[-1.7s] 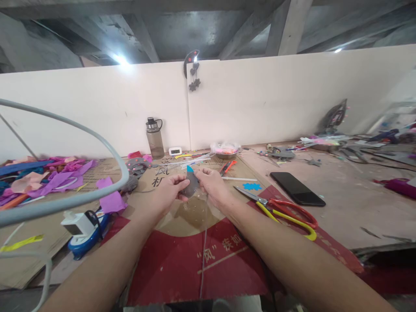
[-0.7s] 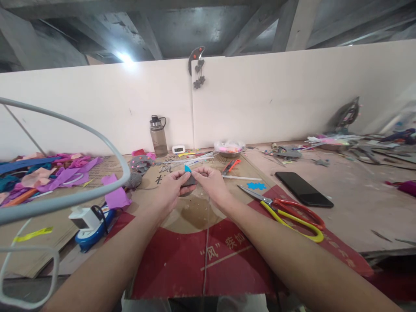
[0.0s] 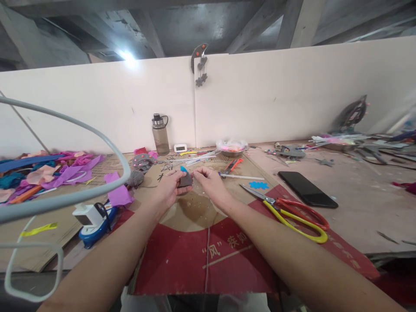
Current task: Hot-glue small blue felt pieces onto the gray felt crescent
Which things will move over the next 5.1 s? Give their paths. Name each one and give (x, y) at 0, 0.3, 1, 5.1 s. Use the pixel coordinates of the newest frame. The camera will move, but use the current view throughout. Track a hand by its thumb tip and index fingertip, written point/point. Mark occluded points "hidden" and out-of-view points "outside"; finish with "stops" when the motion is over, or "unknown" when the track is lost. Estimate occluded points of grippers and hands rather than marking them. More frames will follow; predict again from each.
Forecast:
gray felt crescent with blue tip and string: (186, 179) (178, 175) (156, 168) (140, 154)
blue hot glue gun: hidden hidden (203, 177) (208, 160)
left hand: (188, 173)/(186, 173) (179, 169)/(178, 169) (154, 161)/(154, 159) (165, 168)/(163, 164)
right hand: (195, 173)/(193, 177) (195, 172)/(195, 176) (204, 188)/(204, 193) (206, 173)/(204, 175)

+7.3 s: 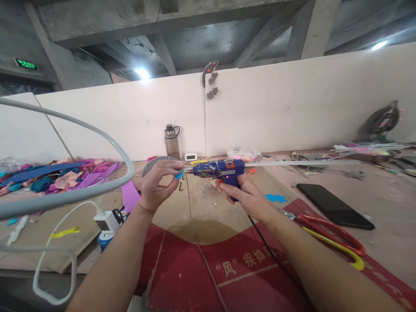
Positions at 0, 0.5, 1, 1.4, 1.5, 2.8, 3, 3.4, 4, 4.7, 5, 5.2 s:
gray felt crescent with blue tip and string: (158, 163) (158, 163) (172, 164) (186, 170) (190, 171) (202, 184) (203, 183) (201, 178) (201, 178) (201, 185) (200, 183) (199, 183)
blue hot glue gun: (224, 170) (222, 170) (229, 164) (225, 191) (237, 186) (237, 186) (237, 186) (237, 186) (237, 186) hidden hidden hidden
left hand: (180, 177)/(180, 174) (180, 176)/(178, 173) (174, 162)/(172, 163) (188, 168)/(186, 168) (192, 171)/(189, 171) (202, 177)/(198, 174) (202, 177)/(199, 175) (200, 174)/(199, 176) (203, 176)/(199, 172) (201, 174)/(200, 173) (200, 173)/(199, 173) (198, 172)/(196, 174)
right hand: (221, 183)/(219, 184) (220, 184)/(220, 186) (222, 173)/(225, 174) (222, 183)/(233, 188) (219, 177)/(224, 181) (211, 179)/(208, 180) (212, 181)/(206, 183) (204, 187)/(199, 178) (207, 184)/(197, 174) (210, 185)/(199, 176) stops

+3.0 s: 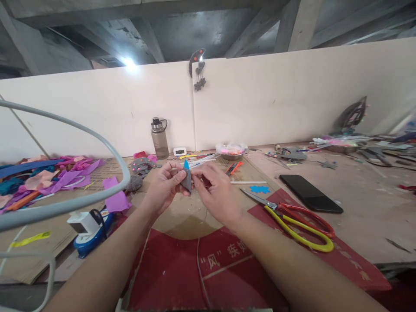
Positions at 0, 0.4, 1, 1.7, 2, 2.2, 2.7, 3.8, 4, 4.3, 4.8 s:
gray felt crescent with blue tip and string: (187, 179) (185, 174) (185, 174) (186, 181) (184, 179) (183, 178) (184, 175) (160, 165) (164, 166) (161, 167) (166, 170)
blue hot glue gun: (221, 180) (221, 180) (221, 180) hidden hidden hidden hidden (211, 185) (210, 185) (211, 184) (208, 161)
left hand: (186, 173)/(183, 170) (184, 169)/(183, 172) (187, 171)/(183, 167) (185, 169)/(185, 168) (184, 168)/(183, 168) (182, 168)/(181, 170) (183, 168)/(181, 171) (148, 156)/(150, 157) (151, 158)/(154, 158) (149, 161)/(151, 157) (153, 162)/(156, 161)
right hand: (196, 177)/(189, 178) (188, 183)/(182, 173) (191, 179)/(181, 170) (194, 180)/(184, 172) (193, 181)/(185, 174) (193, 182)/(183, 174) (198, 174)/(191, 174) (210, 185)/(218, 189) (211, 190)/(216, 189) (216, 195)/(216, 192) (204, 176)/(204, 169)

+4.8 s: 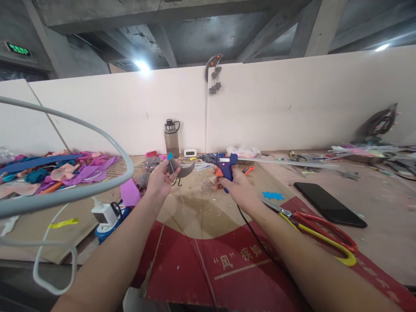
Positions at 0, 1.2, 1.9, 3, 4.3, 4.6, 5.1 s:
gray felt crescent with blue tip and string: (180, 169) (181, 174) (188, 174) (187, 171) (182, 169) (182, 165) (190, 167)
blue hot glue gun: (223, 162) (219, 166) (212, 170) (210, 172) (220, 169) (217, 183) (210, 186)
left hand: (168, 161)/(171, 159) (169, 164)/(169, 164) (185, 165)/(182, 167) (185, 165)/(183, 167) (180, 162)/(179, 164) (181, 163)/(180, 164) (188, 168)/(188, 167)
right hand: (219, 177)/(218, 170) (215, 181)/(212, 176) (210, 184)/(207, 176) (209, 185)/(205, 178) (216, 182)/(216, 181) (219, 189)/(224, 192) (190, 173)/(194, 171)

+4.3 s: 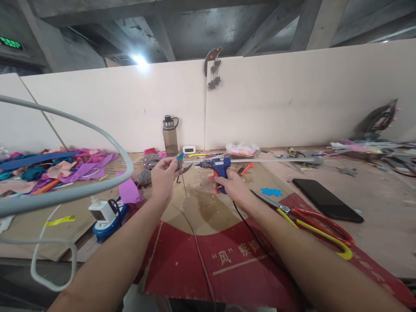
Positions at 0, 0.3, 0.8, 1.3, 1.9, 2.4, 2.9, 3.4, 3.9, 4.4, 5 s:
gray felt crescent with blue tip and string: (180, 166) (180, 162) (188, 164) (191, 169) (195, 171) (198, 172) (198, 175) (204, 183) (205, 187) (200, 182) (194, 169)
blue hot glue gun: (218, 166) (215, 179) (208, 183) stops
left hand: (179, 159)/(177, 160) (179, 159)/(178, 161) (186, 165)/(186, 164) (191, 164)/(189, 166) (193, 165)/(192, 167) (196, 167)/(197, 167) (195, 166)/(194, 166) (198, 168)/(198, 167) (203, 173)/(204, 170) (202, 172)/(204, 169) (194, 166)/(193, 165)
right hand: (215, 178)/(215, 178) (217, 186)/(223, 188) (188, 169)/(193, 168) (200, 165)/(200, 167) (202, 166)/(199, 168) (206, 166)/(204, 169) (202, 168)/(201, 169) (200, 169)/(199, 170) (201, 168)/(205, 167) (202, 168)/(204, 166) (201, 171)/(201, 172)

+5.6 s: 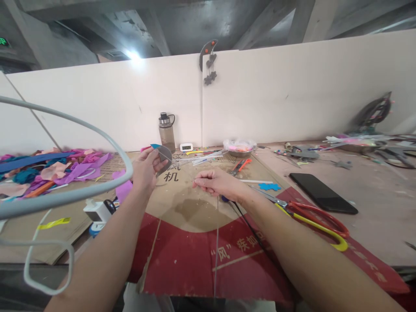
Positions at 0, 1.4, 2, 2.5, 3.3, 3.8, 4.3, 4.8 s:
gray felt crescent with blue tip and string: (163, 156) (174, 161) (176, 160) stops
blue hot glue gun: (224, 196) hidden (208, 156) (204, 159) stops
left hand: (159, 150)/(158, 149) (171, 154)/(170, 154) (174, 155)/(175, 156) stops

